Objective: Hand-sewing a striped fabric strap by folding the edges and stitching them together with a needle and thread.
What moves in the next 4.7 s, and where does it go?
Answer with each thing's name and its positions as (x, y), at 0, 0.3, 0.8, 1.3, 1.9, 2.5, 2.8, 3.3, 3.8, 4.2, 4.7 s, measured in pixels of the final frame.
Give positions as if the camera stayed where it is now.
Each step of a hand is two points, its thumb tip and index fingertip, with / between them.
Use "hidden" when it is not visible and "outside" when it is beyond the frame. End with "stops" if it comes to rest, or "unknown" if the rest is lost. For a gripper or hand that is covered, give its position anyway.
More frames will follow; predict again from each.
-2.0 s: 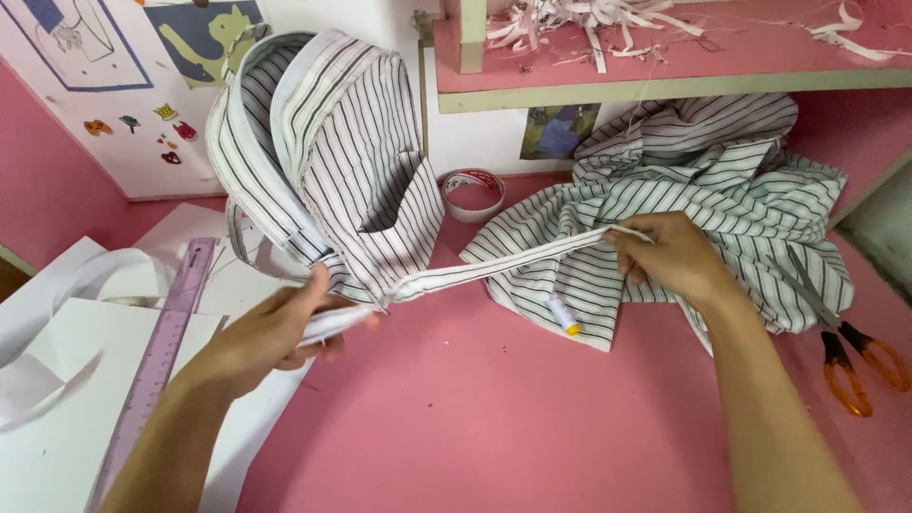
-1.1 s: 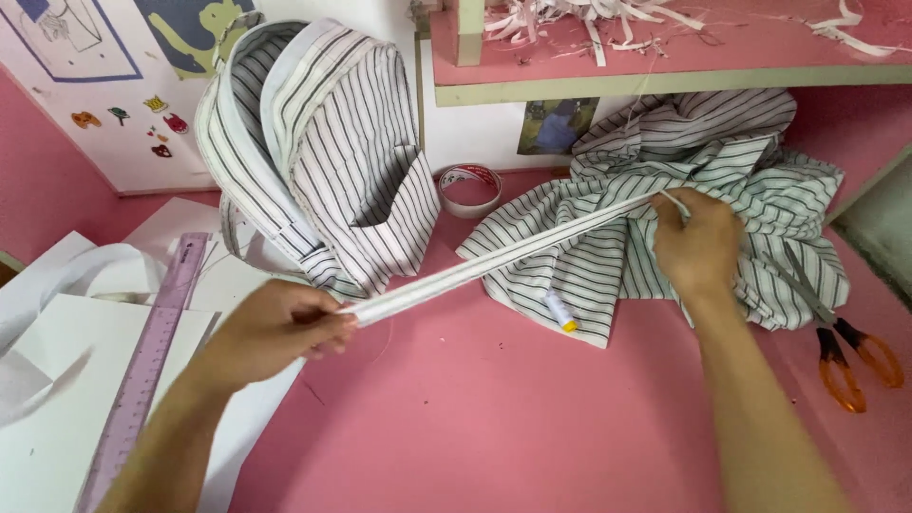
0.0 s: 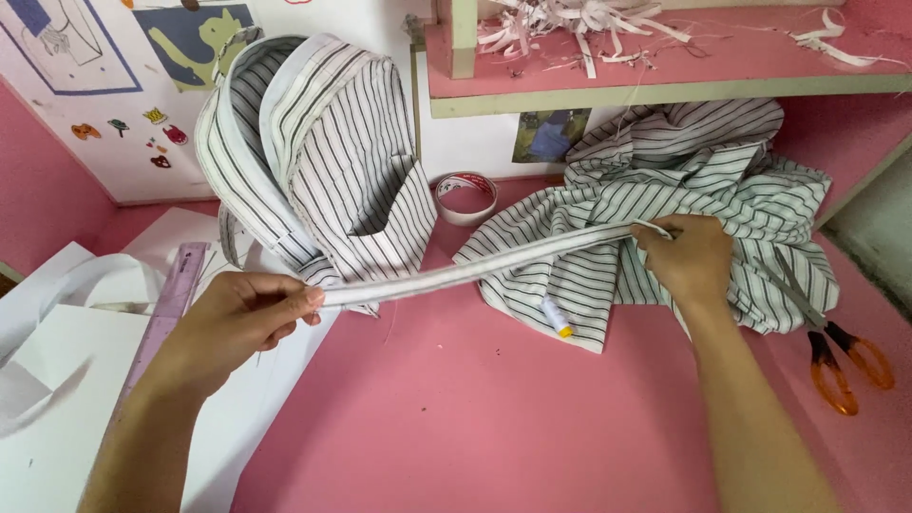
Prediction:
striped fabric strap: (549, 248) (557, 250) (551, 270) (556, 264) (579, 253) (574, 266) (569, 271) (569, 275) (572, 275) stops
sewing needle with white thread: hidden hidden hidden hidden (419, 362) (452, 355) hidden hidden hidden hidden hidden
left hand: (320, 294)/(323, 322) (329, 304)/(326, 333) (389, 333)/(389, 354) (407, 360)/(426, 342) (383, 382)/(395, 376) (422, 359)/(423, 298) (438, 351)/(448, 341) (412, 324)/(418, 312) (409, 319)/(414, 314) (404, 320)/(410, 313) (401, 316)/(407, 306)
right hand: (634, 227)/(641, 229) (657, 233)/(669, 237) (531, 251)/(528, 213) (448, 326)/(469, 352) (477, 282)/(475, 307) (462, 308)/(457, 332) (445, 326)/(461, 360) (442, 378)/(449, 380) (473, 363)/(456, 360) (472, 344)/(431, 336) (455, 369)/(423, 354)

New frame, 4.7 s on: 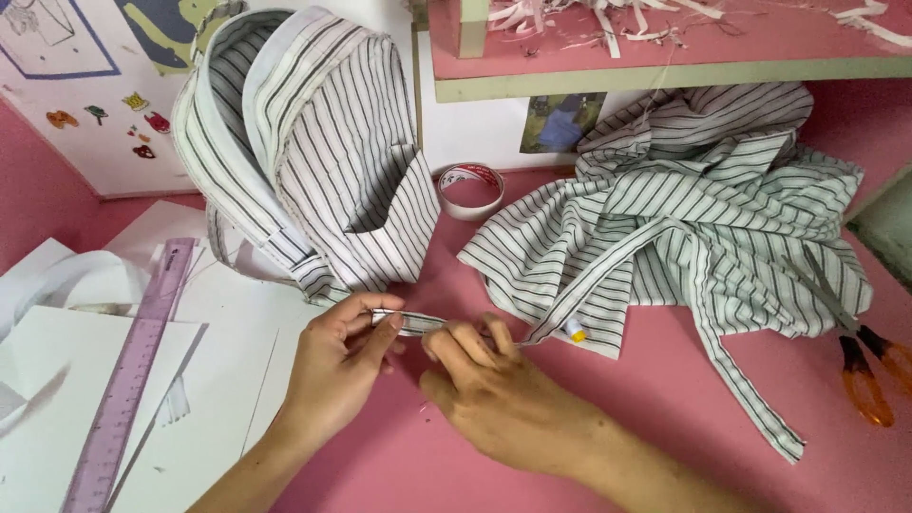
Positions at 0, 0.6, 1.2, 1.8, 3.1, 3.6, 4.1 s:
striped fabric strap: (594, 274) (596, 261) (581, 272) (576, 279) (569, 283) (570, 280) (562, 278)
sewing needle with white thread: hidden (477, 282) (451, 307) (437, 327) (445, 343) hidden hidden
left hand: (400, 320)/(406, 310) (415, 330)/(420, 315) (415, 332)/(422, 320) (421, 337)/(428, 323) (427, 344)/(428, 333) (410, 351)/(423, 345) (411, 357)/(417, 357)
right hand: (459, 380)/(423, 364) (489, 312)/(473, 284) (454, 321)/(453, 332) (442, 340)/(448, 349) (457, 353)/(458, 362) (441, 340)/(438, 337) (449, 338)/(443, 335)

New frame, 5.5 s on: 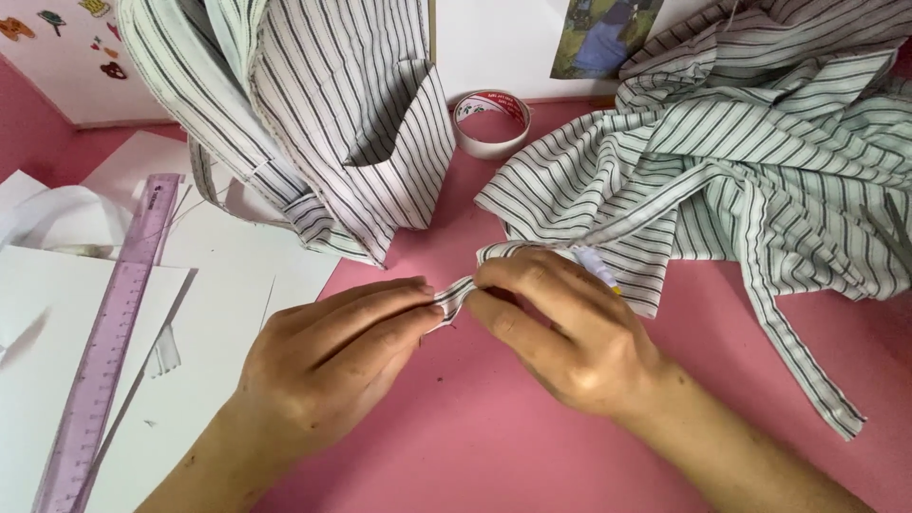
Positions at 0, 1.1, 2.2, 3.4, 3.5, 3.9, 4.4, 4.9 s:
left hand: (426, 327)/(429, 312) (436, 314)/(445, 294) (428, 301)/(434, 276) (429, 314)/(438, 298) (433, 312)/(438, 295) (432, 333)/(434, 345) (442, 344)/(440, 352) (436, 303)/(438, 276)
right hand: (494, 306)/(473, 298) (463, 303)/(459, 304) (479, 280)/(471, 281) (464, 325)/(450, 262) (468, 311)/(451, 286) (493, 303)/(480, 297) (497, 315)/(478, 310) (471, 301)/(453, 296)

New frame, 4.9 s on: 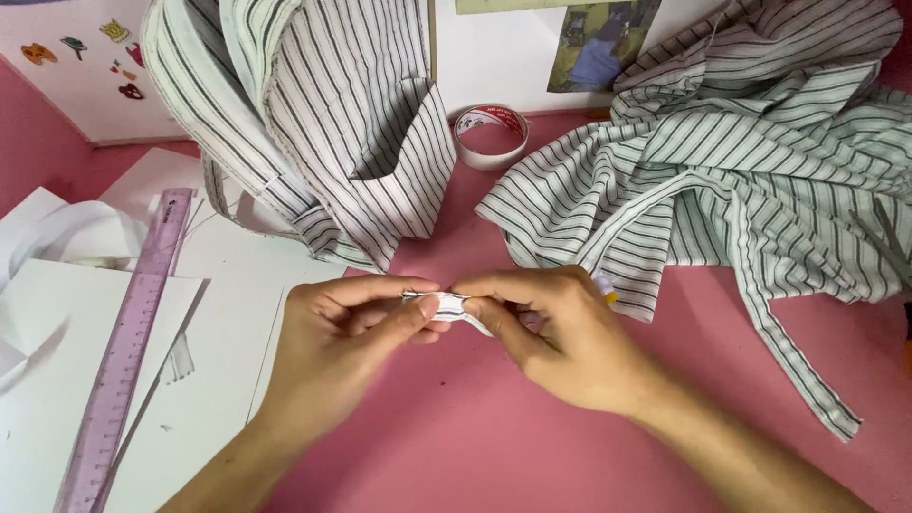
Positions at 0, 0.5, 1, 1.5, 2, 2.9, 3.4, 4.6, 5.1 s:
left hand: (435, 310)/(437, 284) (439, 312)/(443, 290) (431, 307)/(436, 287) (431, 304)/(436, 286) (433, 309)/(441, 295) (433, 307)/(435, 285) (434, 308)/(440, 291) (438, 337)/(449, 312) (444, 336)/(442, 339)
right hand: (468, 307)/(451, 303) (468, 310)/(451, 307) (467, 308)/(446, 301) (465, 309)/(446, 305) (468, 311)/(449, 310) (460, 320)/(445, 308) (459, 316)/(446, 315) (464, 317)/(450, 300) (477, 325)/(473, 318)

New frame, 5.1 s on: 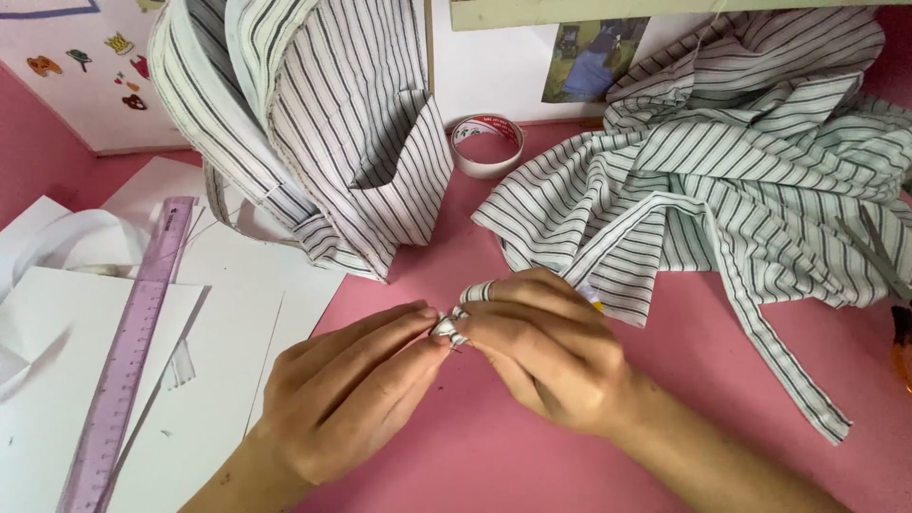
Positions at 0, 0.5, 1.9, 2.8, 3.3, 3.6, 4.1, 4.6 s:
left hand: (440, 341)/(437, 344) (437, 338)/(438, 336) (439, 327)/(440, 313) (445, 355)/(453, 298) (439, 332)/(434, 283) (436, 329)/(439, 292) (433, 325)/(435, 298) (428, 320)/(432, 297)
right hand: (471, 330)/(467, 324) (472, 321)/(478, 305) (453, 364)/(456, 334) (456, 367)/(443, 320) (456, 326)/(454, 314) (458, 324)/(452, 317) (460, 316)/(454, 315) (460, 313)/(453, 312)

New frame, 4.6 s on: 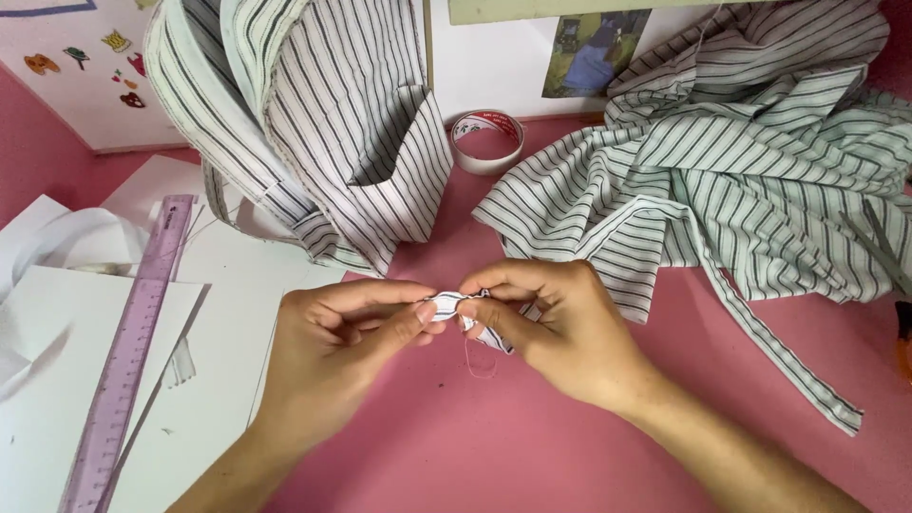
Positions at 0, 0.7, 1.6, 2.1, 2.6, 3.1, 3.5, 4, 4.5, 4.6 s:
sewing needle with white thread: (470, 296) (461, 307) (456, 312) hidden hidden hidden hidden hidden hidden hidden
left hand: (429, 316)/(433, 293) (439, 334)/(442, 321) (420, 315)/(430, 310) (423, 316)/(425, 321) (423, 330)/(424, 325) (428, 324)/(433, 319) (429, 320)/(444, 322) (447, 332)/(457, 335) (444, 327)/(448, 328) (444, 325)/(448, 327)
right hand: (461, 309)/(454, 308) (465, 315)/(454, 309) (468, 315)/(453, 300) (473, 314)/(457, 305) (489, 314)/(458, 312) (493, 311)/(463, 310) (489, 305)/(464, 311) (470, 325)/(459, 331) (468, 326)/(451, 326) (470, 323)/(453, 324)

